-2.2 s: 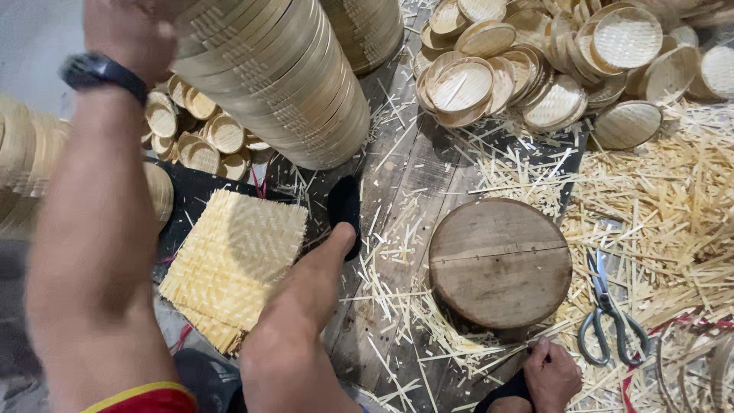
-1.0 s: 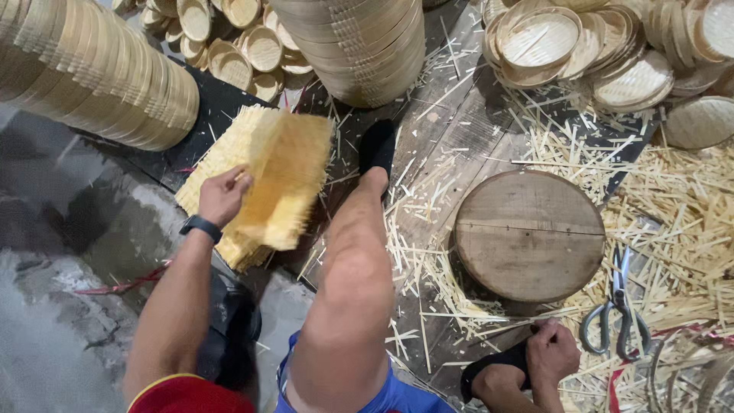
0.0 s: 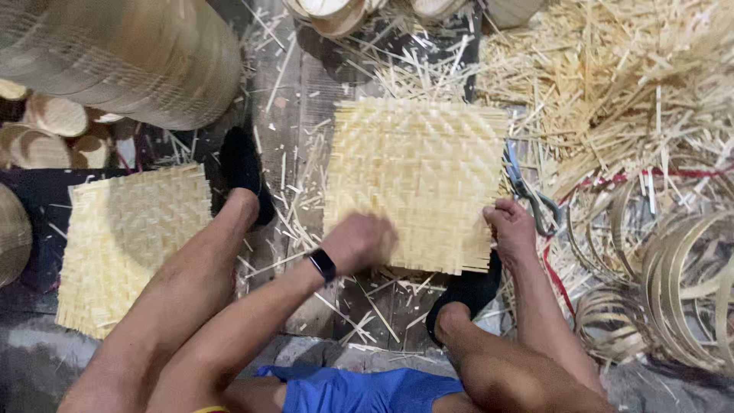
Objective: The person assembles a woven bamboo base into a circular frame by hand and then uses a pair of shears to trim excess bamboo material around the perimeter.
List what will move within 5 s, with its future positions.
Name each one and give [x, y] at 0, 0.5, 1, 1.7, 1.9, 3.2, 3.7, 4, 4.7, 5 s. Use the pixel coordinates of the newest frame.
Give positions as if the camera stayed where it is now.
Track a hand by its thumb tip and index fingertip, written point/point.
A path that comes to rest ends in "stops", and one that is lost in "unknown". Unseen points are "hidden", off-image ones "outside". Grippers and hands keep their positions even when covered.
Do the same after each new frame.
woven bamboo mat: [415, 186] [412, 176] [448, 159] [411, 168] [406, 170] [420, 174] stops
bamboo hoop: hidden hidden hidden hidden hidden [547, 257] [522, 169] [509, 119] [449, 137] [419, 154]
left hand: [381, 240]/[370, 251] [347, 181]/[335, 176] [406, 214]/[408, 212] [347, 171]/[334, 168] [348, 171]/[329, 162] [517, 120]/[503, 157] [386, 92]/[372, 139] [345, 91]/[360, 110] [323, 95]/[330, 118] [335, 138]/[328, 136]
right hand: [486, 211]/[491, 204] [474, 203]/[498, 186] [410, 214]/[418, 186] [409, 205]/[419, 172] [502, 198]/[527, 176] [607, 135]/[643, 159] outside/[714, 35] outside/[656, 141] [612, 147]/[561, 165] [506, 165]/[512, 155]

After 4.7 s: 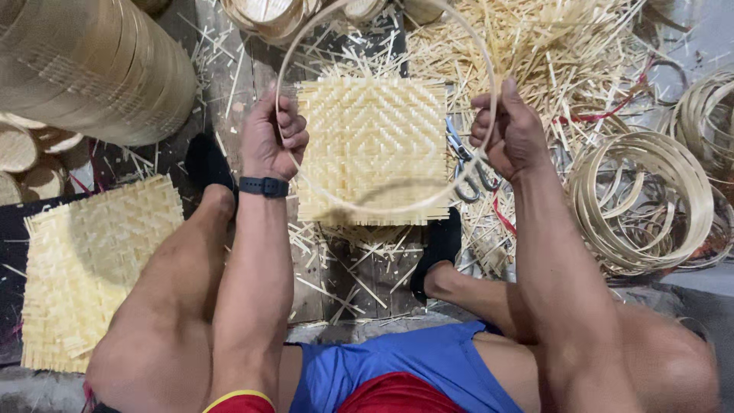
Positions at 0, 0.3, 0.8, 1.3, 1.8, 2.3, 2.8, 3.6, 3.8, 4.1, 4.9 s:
woven bamboo mat: [373, 150] [373, 150] [373, 150] [373, 150] [373, 150] [373, 150] [364, 140] [364, 150] [362, 146] [366, 162] [360, 172]
bamboo hoop: [387, 101] [366, 132] [363, 155] [364, 154] [364, 157] [368, 157] [370, 160] [365, 165] [362, 159] [366, 170] [360, 173]
left hand: [267, 85]/[278, 105] [286, 133]/[280, 133] [298, 167]/[293, 159] [299, 162]/[295, 152] [301, 168]/[296, 165] [302, 166]/[296, 165] [353, 117]/[346, 98] [355, 95]/[347, 113] [357, 92]/[353, 109] [361, 97]/[345, 120] [319, 121]/[310, 142]
right hand: [514, 81]/[482, 106] [441, 126]/[445, 117] [425, 151]/[428, 143] [425, 153]/[430, 148] [425, 157]/[432, 151] [432, 158]/[435, 154] [334, 226]/[338, 184] [373, 99]/[373, 101] [376, 87]/[380, 90] [404, 112]/[407, 140] [401, 110]/[406, 137]

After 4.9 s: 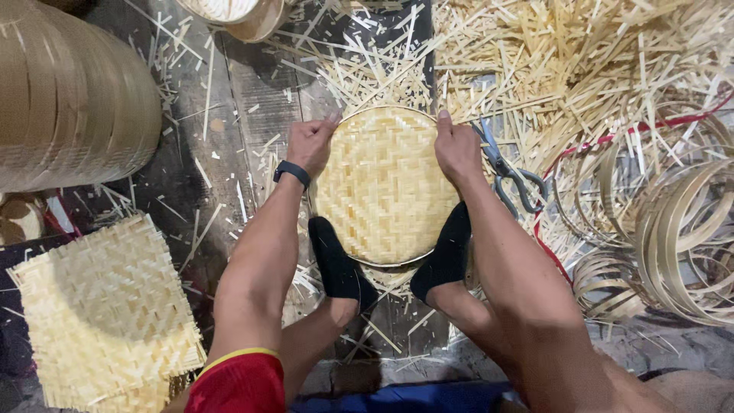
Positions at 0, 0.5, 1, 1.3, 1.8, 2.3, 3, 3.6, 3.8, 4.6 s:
woven bamboo mat: [385, 185] [395, 162] [395, 162] [383, 185] [406, 175] [391, 195] [400, 203] [391, 198] stops
round wooden mold: hidden hidden hidden hidden [408, 177] [391, 194] [401, 203] [392, 198] stops
bamboo hoop: [385, 185] [396, 167] [396, 167] [383, 186] [408, 180] [391, 196] [400, 203] [392, 198] stops
metal shears: [503, 170] [503, 170] [503, 170] [503, 170] [503, 170] [503, 170] [503, 170] [496, 189] [497, 207] [465, 172]
left hand: [334, 119]/[324, 143] [286, 160]/[299, 174] [300, 167]/[305, 181] [294, 166]/[312, 171] [297, 152]/[320, 158] [378, 201]/[332, 184] [376, 210]/[364, 174] [433, 209]/[422, 162] [432, 210]/[421, 161] [425, 221]/[429, 167]
right hand: [442, 110]/[445, 141] [636, 95]/[623, 121] [534, 201]/[545, 195] [473, 165]/[451, 180] [521, 155]/[487, 153] [412, 187]/[419, 147] [444, 195]/[454, 172] [498, 227]/[502, 215] [494, 224]/[514, 219] [470, 190]/[490, 184]

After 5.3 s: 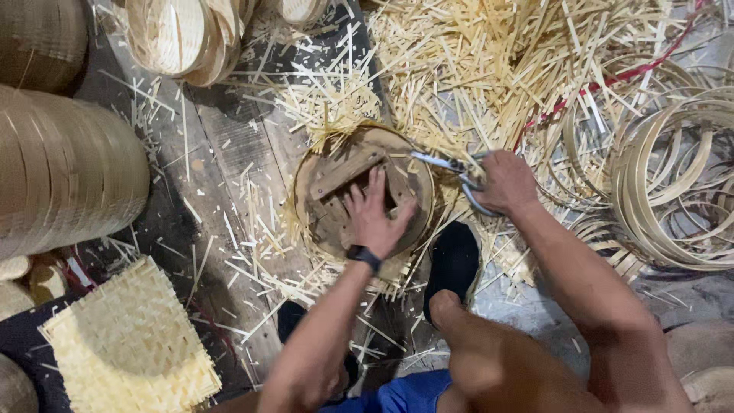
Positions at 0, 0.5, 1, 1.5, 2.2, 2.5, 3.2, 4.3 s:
metal shears: [459, 170] [464, 162] [460, 163] [453, 161] [431, 160] [444, 162] [431, 155] [415, 153]
left hand: [413, 206]/[380, 169] [415, 218]/[379, 181] [406, 242]/[386, 194] [393, 256]/[390, 202] [411, 198]/[349, 173] [402, 226]/[365, 174] [395, 245]/[385, 185] [407, 217]/[362, 185]
right hand: [462, 182]/[485, 166] [465, 177]/[488, 166] [467, 181]/[490, 168] [455, 176]/[482, 159] [433, 179]/[466, 160] [458, 176]/[480, 169] [438, 173]/[467, 158] [444, 173]/[452, 148]

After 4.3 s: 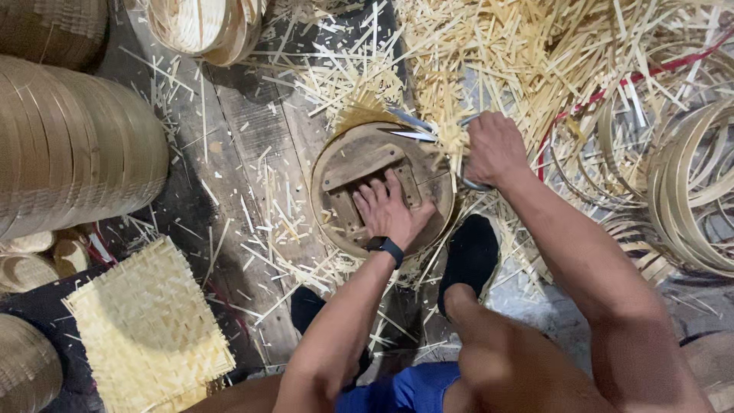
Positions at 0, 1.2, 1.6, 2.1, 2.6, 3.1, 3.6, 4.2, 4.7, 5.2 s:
woven bamboo mat: [382, 190] [385, 199] [386, 201] [382, 202] [384, 202] [384, 205] [383, 202] [383, 203] [388, 193] [385, 167]
round wooden mold: [382, 190] [385, 199] [386, 201] [382, 202] [384, 202] [385, 206] [383, 203] [383, 203] [388, 192] [385, 166]
bamboo hoop: [382, 190] [385, 199] [386, 201] [382, 202] [384, 202] [384, 205] [383, 202] [383, 203] [388, 193] [385, 167]
metal shears: [442, 138] [468, 150] [439, 142] [434, 143] [518, 96] [520, 122] stops
left hand: [431, 203]/[385, 169] [398, 251]/[407, 196] [391, 253]/[411, 200] [384, 251]/[408, 210] [400, 240]/[404, 214] [417, 137]/[410, 133] [392, 122]/[386, 131] [319, 180]/[312, 179] [326, 218]/[330, 225] [373, 236]/[371, 238]
right hand: [471, 160]/[481, 133] [494, 152]/[504, 153] [477, 155]/[485, 139] [455, 158]/[481, 137] [517, 132]/[552, 122] [446, 191]/[451, 189] [446, 198]/[456, 195] [451, 211]/[454, 204] [454, 201]/[456, 197] [447, 197]/[453, 199]

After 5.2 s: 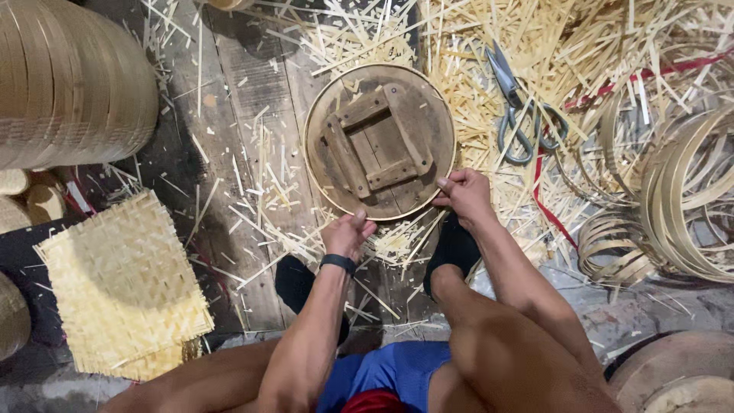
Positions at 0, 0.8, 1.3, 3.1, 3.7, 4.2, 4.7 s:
woven bamboo mat: [380, 142] [385, 108] [296, 84] outside outside outside hidden
round wooden mold: [380, 142] [415, 128] [453, 174] [349, 122] stops
bamboo hoop: [380, 142] [396, 115] [296, 84] outside outside outside hidden
left hand: [361, 213]/[358, 215] [355, 183]/[333, 148] [192, 99]/[224, 128] outside outside outside outside
right hand: [440, 178]/[445, 181] [430, 119]/[401, 110] [501, 162]/[463, 151] [456, 168]/[460, 171] [461, 164]/[467, 165] [454, 153]/[460, 153] [453, 153]/[458, 150]

